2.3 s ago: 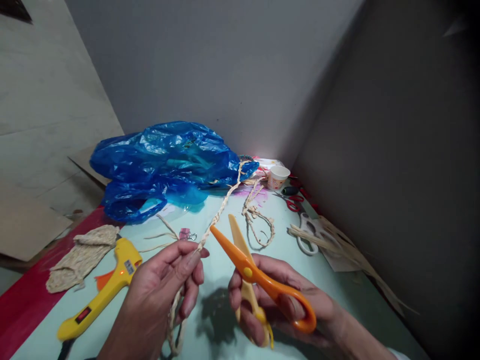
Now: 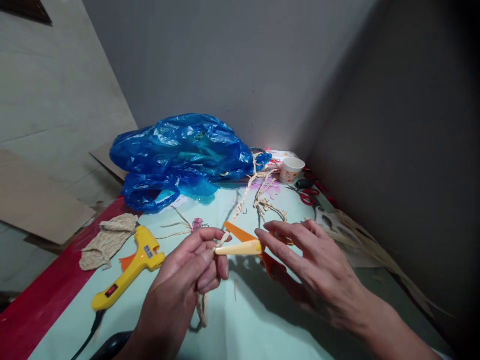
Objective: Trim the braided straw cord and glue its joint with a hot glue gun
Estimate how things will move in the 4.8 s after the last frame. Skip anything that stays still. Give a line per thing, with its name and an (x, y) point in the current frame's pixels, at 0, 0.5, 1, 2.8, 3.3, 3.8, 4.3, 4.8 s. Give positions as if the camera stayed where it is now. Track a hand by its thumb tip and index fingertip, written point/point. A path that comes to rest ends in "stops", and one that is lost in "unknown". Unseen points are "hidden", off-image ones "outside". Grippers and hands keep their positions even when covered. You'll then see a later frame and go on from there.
braided straw cord: (225, 237) (235, 227) (219, 237) hidden (230, 234) stops
orange and yellow scissors: (257, 247) (251, 250) (255, 245) (335, 235) (331, 188) (336, 202) (341, 210) (341, 210)
bundle of straw strips: (361, 243) (361, 243) (361, 243) (361, 243) (361, 243) (361, 243) (324, 246) (328, 253)
left hand: (218, 241)/(223, 239) (225, 248)/(228, 245) (216, 250)/(222, 235) unknown
right hand: (274, 256)/(258, 235) (271, 254)/(255, 236) (274, 251)/(259, 233) (338, 246)/(332, 246) (327, 204)/(332, 195) (332, 213)/(336, 204) (325, 239)/(328, 232) (318, 216)/(319, 211)

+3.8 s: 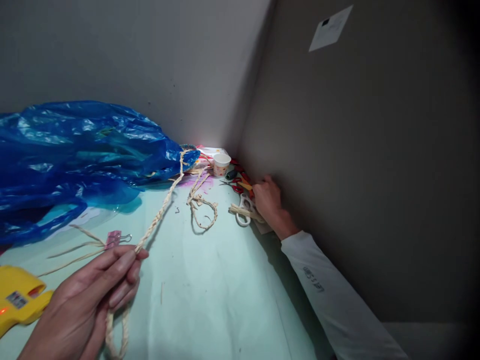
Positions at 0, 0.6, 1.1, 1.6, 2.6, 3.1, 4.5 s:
braided straw cord: (145, 240) (144, 241) (139, 241) (131, 241) (121, 239) (120, 232) (118, 242)
white-handled scissors: (245, 209) (245, 209) (242, 205) (241, 206) (237, 211) (179, 243) (199, 217)
bundle of straw strips: (251, 215) (242, 225) (242, 230) stops
left hand: (146, 263)/(136, 249) (142, 265)/(134, 253) (141, 258)/(136, 247) (130, 256)/(130, 254) (118, 249)/(126, 247) (115, 250)/(122, 238) (108, 249)/(116, 250)
right hand: (249, 197)/(252, 189) (244, 219)/(247, 213) (239, 201)/(241, 197) unknown

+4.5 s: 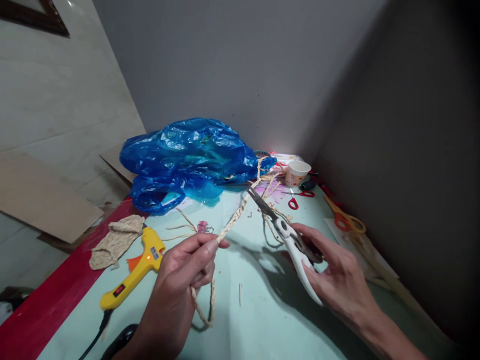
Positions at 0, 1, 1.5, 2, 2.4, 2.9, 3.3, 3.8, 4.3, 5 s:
braided straw cord: (223, 235) (228, 237) (229, 232) (224, 236) (222, 239) (231, 240) (229, 243) (224, 237) (224, 238) (230, 241)
white-handled scissors: (284, 229) (272, 255) (273, 255) (292, 232) (283, 239) (275, 254) (273, 248) (292, 230) (281, 240) (276, 256)
left hand: (218, 238)/(220, 241) (230, 252)/(233, 252) (230, 253)/(232, 264) (218, 239)/(226, 249) (222, 243)/(223, 247) (227, 251)/(228, 249) (228, 245)/(225, 250) (225, 243)/(225, 249) (223, 245)/(222, 244) (229, 256)/(228, 246)
right hand: (291, 251)/(290, 232) (296, 265)/(280, 239) (300, 261)/(288, 240) (309, 251)/(294, 231) (303, 257)/(287, 235) (298, 260)/(283, 236) (306, 257)/(286, 238) (311, 254)/(294, 230) (302, 257)/(286, 237) (300, 262)/(282, 237)

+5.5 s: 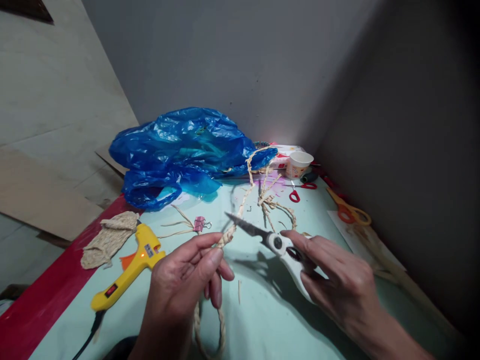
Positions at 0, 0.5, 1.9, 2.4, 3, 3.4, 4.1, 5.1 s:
braided straw cord: (227, 236) (221, 232) (230, 238) (227, 237) (227, 240) (230, 239) (234, 249) (228, 246)
white-handled scissors: (278, 243) (288, 227) (277, 254) (275, 253) (293, 231) (281, 250) (285, 256) (283, 244)
left hand: (222, 248)/(224, 242) (223, 238)/(219, 243) (239, 253)/(250, 264) (233, 251)/(243, 277) (232, 243)/(235, 246) (233, 250)/(234, 246) (233, 257)/(238, 260) (228, 251)/(235, 255)
right hand: (304, 254)/(285, 238) (295, 249)/(288, 229) (304, 263)/(282, 237) (306, 263)/(283, 239) (312, 253)/(294, 232) (312, 264)/(285, 230) (312, 256)/(294, 234) (309, 258)/(289, 242)

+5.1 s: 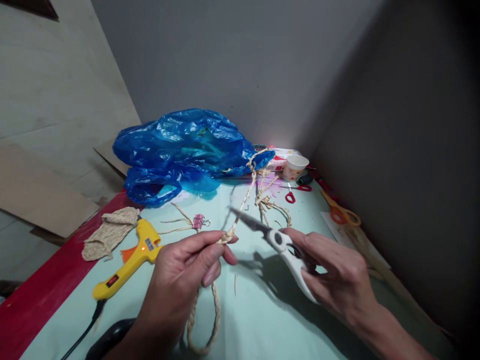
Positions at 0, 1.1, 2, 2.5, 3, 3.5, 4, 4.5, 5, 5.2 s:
braided straw cord: (227, 238) (238, 247) (239, 247) (239, 247) (238, 253) (238, 247) (234, 253) (237, 244) (226, 233) (229, 233)
white-handled scissors: (278, 240) (261, 203) (267, 189) (260, 192) (256, 195) (249, 198) (250, 196) (256, 191) (237, 207) (240, 204)
left hand: (227, 243)/(233, 247) (240, 249)/(237, 265) (236, 253)/(235, 275) (240, 249)/(241, 257) (239, 247)/(246, 263) (244, 254)/(231, 274) (241, 257)/(238, 272) (235, 246)/(240, 259) (226, 238)/(231, 252) (233, 239)/(233, 252)
right hand: (301, 253)/(284, 237) (239, 236)/(250, 214) (241, 222)/(261, 200) (232, 227)/(256, 204) (231, 226)/(254, 205) (227, 233)/(249, 208) (228, 233)/(251, 207) (237, 220)/(253, 200) (225, 240)/(239, 211) (228, 237)/(242, 208)

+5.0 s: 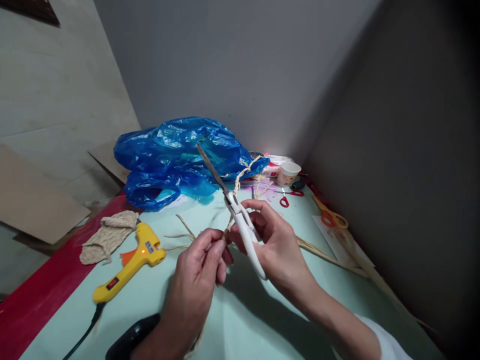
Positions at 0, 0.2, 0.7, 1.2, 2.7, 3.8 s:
white-handled scissors: (235, 210) (239, 207) (238, 216) (250, 205) (252, 205) (260, 235)
left hand: (225, 239)/(230, 252) (232, 240)/(232, 251) (234, 234)/(230, 230) (232, 233)/(226, 229) (233, 238)/(232, 245) (221, 239)/(222, 237)
right hand: (225, 240)/(237, 213) (227, 237)/(240, 211) (225, 239)/(242, 215) (230, 232)/(245, 207) (238, 237)/(247, 212) (287, 247)/(265, 221)

